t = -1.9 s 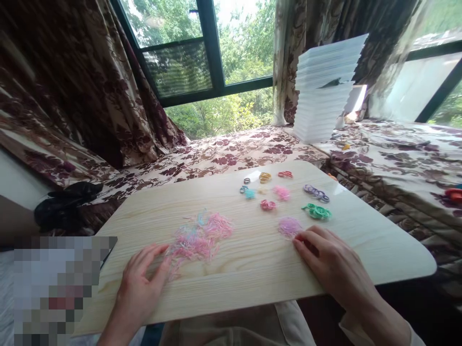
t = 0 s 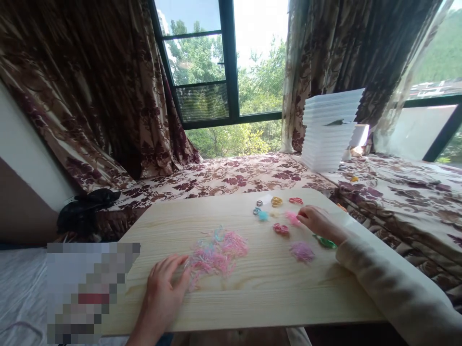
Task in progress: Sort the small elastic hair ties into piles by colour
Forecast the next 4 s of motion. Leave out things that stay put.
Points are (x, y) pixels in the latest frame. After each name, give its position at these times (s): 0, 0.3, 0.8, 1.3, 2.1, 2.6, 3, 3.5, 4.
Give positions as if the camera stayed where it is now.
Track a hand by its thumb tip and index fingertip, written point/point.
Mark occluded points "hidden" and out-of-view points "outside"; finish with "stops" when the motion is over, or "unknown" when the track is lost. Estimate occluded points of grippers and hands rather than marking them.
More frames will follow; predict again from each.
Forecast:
small pink hair tie: hidden hidden hidden hidden (238, 274) (238, 268) (241, 268) (241, 271) (244, 266)
right hand: (298, 212)/(300, 221) (312, 216)/(313, 224) (255, 265)/(252, 269) (249, 266)/(243, 265) (242, 267)/(237, 268) (245, 264)/(237, 264) (246, 263)/(242, 267) (244, 264)/(244, 275) (246, 261)/(247, 272)

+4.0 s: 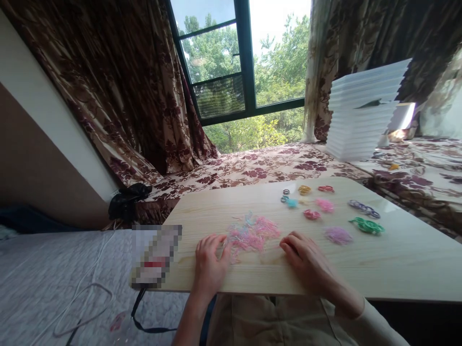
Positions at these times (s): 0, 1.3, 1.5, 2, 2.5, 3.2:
small pink hair tie: (280, 247) (336, 206) (335, 207) hidden hidden hidden
right hand: (282, 242)/(282, 252) (336, 204)/(340, 210) (331, 204)/(338, 208) (323, 228)/(322, 233) (274, 242)/(265, 240) (277, 243)/(272, 247)

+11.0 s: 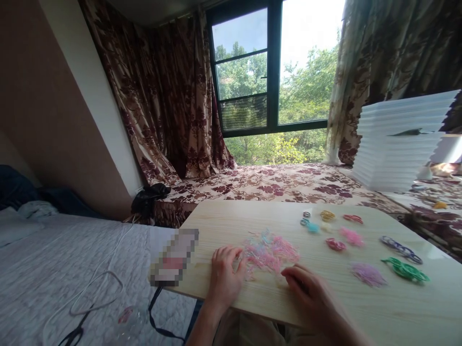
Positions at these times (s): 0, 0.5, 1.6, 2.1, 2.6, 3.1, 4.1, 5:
small pale yellow hair tie: hidden hidden hidden hidden hidden (295, 255) (304, 265) (324, 276)
small pink hair tie: hidden hidden hidden hidden hidden hidden (301, 265) (317, 279)
right hand: (287, 275)/(280, 278) (287, 274)/(282, 278) (286, 274)/(281, 278) (301, 262)/(294, 263) (307, 260)/(304, 261) (300, 257)/(294, 256) (315, 271)/(303, 267) (333, 277)/(324, 277)

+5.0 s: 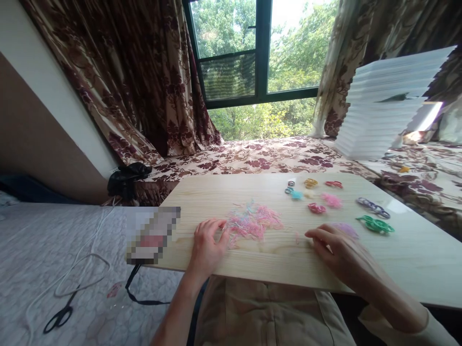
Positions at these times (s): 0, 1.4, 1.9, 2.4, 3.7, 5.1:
small pale yellow hair tie: (305, 236) (324, 187) (311, 187) hidden hidden hidden
right hand: (313, 236)/(304, 237) (317, 179)/(317, 176) (304, 181)/(306, 179) (316, 223)/(320, 230) (303, 237)/(297, 238) (349, 216)/(351, 224)

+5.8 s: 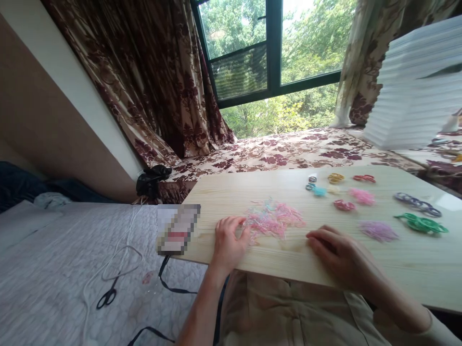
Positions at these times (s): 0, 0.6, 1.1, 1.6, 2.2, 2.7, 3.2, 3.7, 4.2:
left hand: (247, 225)/(248, 221) (247, 236)/(250, 231) (248, 232)/(254, 231) (249, 237)/(259, 236) (254, 237)/(254, 234) (249, 233)/(256, 228) (254, 238)/(260, 234) (247, 238)/(259, 237) (259, 248)/(268, 249)

